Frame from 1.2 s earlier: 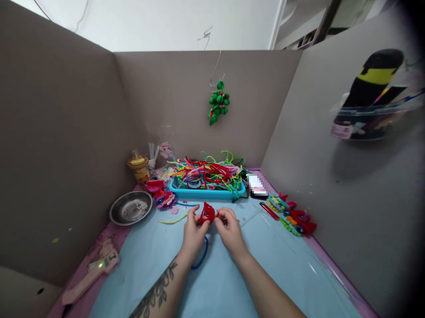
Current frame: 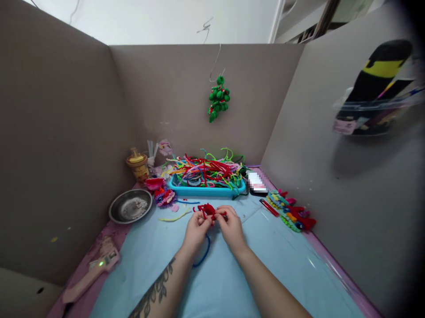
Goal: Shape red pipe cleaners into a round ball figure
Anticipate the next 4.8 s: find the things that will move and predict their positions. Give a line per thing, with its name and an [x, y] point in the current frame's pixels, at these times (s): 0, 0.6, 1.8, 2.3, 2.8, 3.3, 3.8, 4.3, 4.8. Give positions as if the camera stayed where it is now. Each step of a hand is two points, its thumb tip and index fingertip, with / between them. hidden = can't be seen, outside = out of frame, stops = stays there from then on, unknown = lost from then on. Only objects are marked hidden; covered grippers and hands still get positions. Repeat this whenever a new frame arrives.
left hand: [213, 217]/[207, 219] [206, 213]/[205, 208] [205, 211]/[205, 205] [206, 212]/[206, 204] [209, 214]/[209, 209] [202, 210]/[204, 206] [208, 214]/[202, 202] [209, 212]/[193, 199] [214, 217]/[195, 200]
right hand: [219, 213]/[215, 215] [213, 221]/[203, 216] [216, 212]/[216, 217] [214, 213]/[211, 213] [219, 211]/[213, 210] [220, 211]/[213, 208] [224, 208]/[217, 209] [215, 212]/[215, 218] [218, 210]/[217, 213]

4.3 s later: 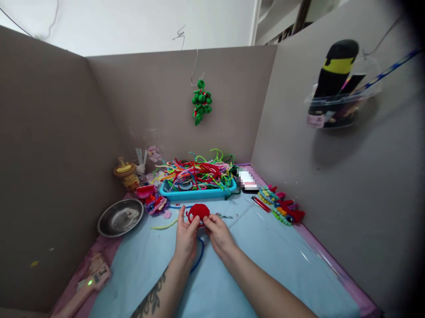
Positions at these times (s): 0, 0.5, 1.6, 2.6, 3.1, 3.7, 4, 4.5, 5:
left hand: [199, 217]/[183, 204] [205, 221]/[186, 205] [202, 217]/[190, 206] [200, 218]/[192, 208] [202, 219]/[200, 207] [205, 222]/[201, 214] [203, 220]/[201, 214] [202, 220]/[200, 214] [199, 217]/[196, 212]

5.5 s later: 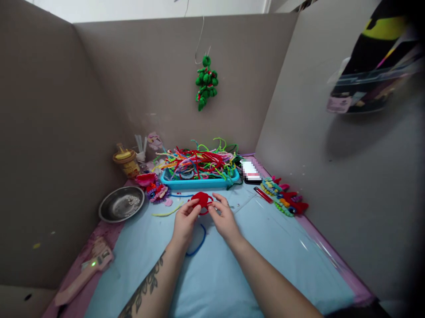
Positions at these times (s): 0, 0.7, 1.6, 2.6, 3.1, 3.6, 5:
left hand: [201, 206]/[199, 200] [205, 210]/[195, 194] [205, 208]/[205, 214] [206, 209]/[207, 211] [207, 211]/[208, 210] [210, 214]/[212, 208] [212, 215]/[212, 206]

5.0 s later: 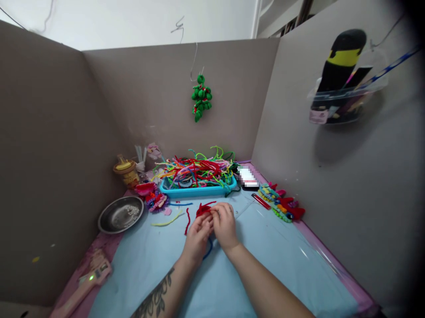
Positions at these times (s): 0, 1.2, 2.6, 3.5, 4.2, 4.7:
red pipe cleaner ball: [204, 211] [198, 208] [197, 210] [196, 208] [192, 206] [191, 205]
left hand: [210, 223]/[210, 214] [197, 214]/[188, 213] [201, 215]/[198, 209] [198, 214]/[195, 208] [194, 213]/[190, 209] [193, 213]/[190, 209]
right hand: [215, 211]/[210, 211] [204, 217]/[205, 213] [205, 218]/[208, 216] [204, 217]/[205, 220] [200, 220]/[197, 214] [201, 220]/[198, 212]

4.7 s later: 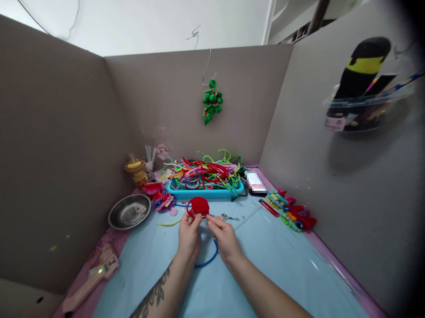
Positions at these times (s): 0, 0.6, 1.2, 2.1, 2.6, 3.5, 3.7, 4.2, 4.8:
red pipe cleaner ball: [199, 207] [199, 208] [208, 208] [209, 212] [209, 216] [207, 215] [207, 215] [209, 214] [209, 222]
left hand: [201, 214]/[197, 210] [200, 214]/[197, 210] [208, 218]/[205, 213] [204, 215]/[203, 211] [205, 215]/[203, 207] [204, 217]/[199, 201] [205, 217]/[199, 202] [208, 219]/[200, 201] [201, 214]/[202, 215]
right hand: [208, 222]/[205, 214] [207, 223]/[205, 215] [211, 219]/[209, 215] [213, 216]/[209, 213] [214, 218]/[210, 217] [214, 219]/[211, 214] [214, 220]/[210, 215] [217, 217]/[215, 209] [216, 217]/[215, 222]

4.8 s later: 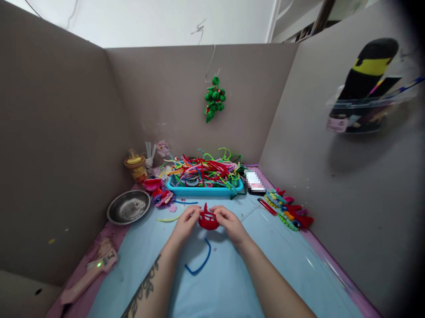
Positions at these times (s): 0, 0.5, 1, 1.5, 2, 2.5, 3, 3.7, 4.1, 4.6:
red pipe cleaner ball: [209, 219] [208, 220] [212, 209] [201, 213] [198, 218] [210, 208] stops
left hand: [201, 211]/[202, 212] [201, 213]/[201, 221] [205, 215]/[201, 202] [194, 208]/[192, 199] [193, 210]/[195, 200] [207, 218]/[201, 202] [209, 218]/[198, 201] [209, 217]/[197, 207] [207, 215]/[198, 204] [212, 220]/[199, 203]
right hand: [216, 214]/[214, 219] [213, 215]/[215, 222] [220, 208]/[220, 210] [208, 223]/[205, 220] [209, 216]/[206, 218] [219, 208]/[217, 208] [220, 207]/[218, 209] [218, 209]/[217, 209] [219, 207]/[217, 208] [220, 206]/[216, 204]

